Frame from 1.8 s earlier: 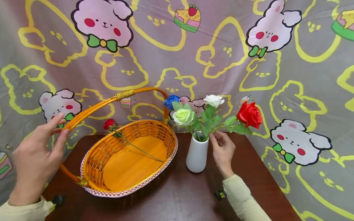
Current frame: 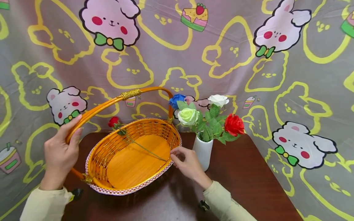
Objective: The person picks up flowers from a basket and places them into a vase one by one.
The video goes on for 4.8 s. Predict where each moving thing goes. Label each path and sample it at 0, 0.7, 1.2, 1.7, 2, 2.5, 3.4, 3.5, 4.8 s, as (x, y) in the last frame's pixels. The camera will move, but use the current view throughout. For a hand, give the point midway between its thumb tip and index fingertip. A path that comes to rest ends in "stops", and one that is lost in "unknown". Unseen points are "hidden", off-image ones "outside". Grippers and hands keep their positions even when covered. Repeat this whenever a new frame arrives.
long-stemmed red rosebud: (127, 136) (127, 136) (127, 136) (130, 137) (131, 135) (132, 124) (133, 125) (135, 127) (174, 131)
right hand: (170, 156) (142, 137) (140, 141) (141, 148) (139, 146) (138, 137) (137, 139) (138, 142) (162, 159)

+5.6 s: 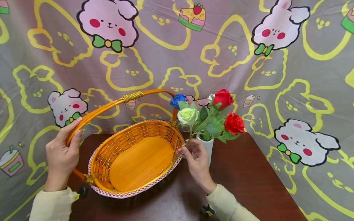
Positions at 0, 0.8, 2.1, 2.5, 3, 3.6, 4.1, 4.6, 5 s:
long-stemmed red rosebud: (206, 120) (225, 116) (247, 114) (253, 116) (256, 116) (262, 117) (267, 117) (285, 119) (288, 118)
left hand: (79, 124) (79, 124) (189, 160) (197, 148) (200, 150) stops
right hand: (184, 146) (201, 140) (219, 138) (223, 139) (227, 138) (231, 136) (235, 134) (245, 129) (247, 126)

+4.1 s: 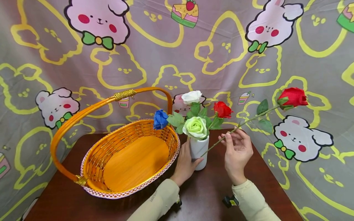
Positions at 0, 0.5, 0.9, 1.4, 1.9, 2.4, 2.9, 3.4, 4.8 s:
long-stemmed red rosebud: (261, 115) (279, 116) (282, 115) (270, 113) (259, 110) (247, 109) (239, 109) (238, 112) (235, 116)
left hand: (196, 148) (196, 147) (196, 147) (194, 152) (165, 161) (53, 121) (62, 126) (60, 127) unknown
right hand: (230, 132) (240, 127) (242, 124) (234, 125) (227, 125) (220, 127) (215, 130) (214, 132) unknown

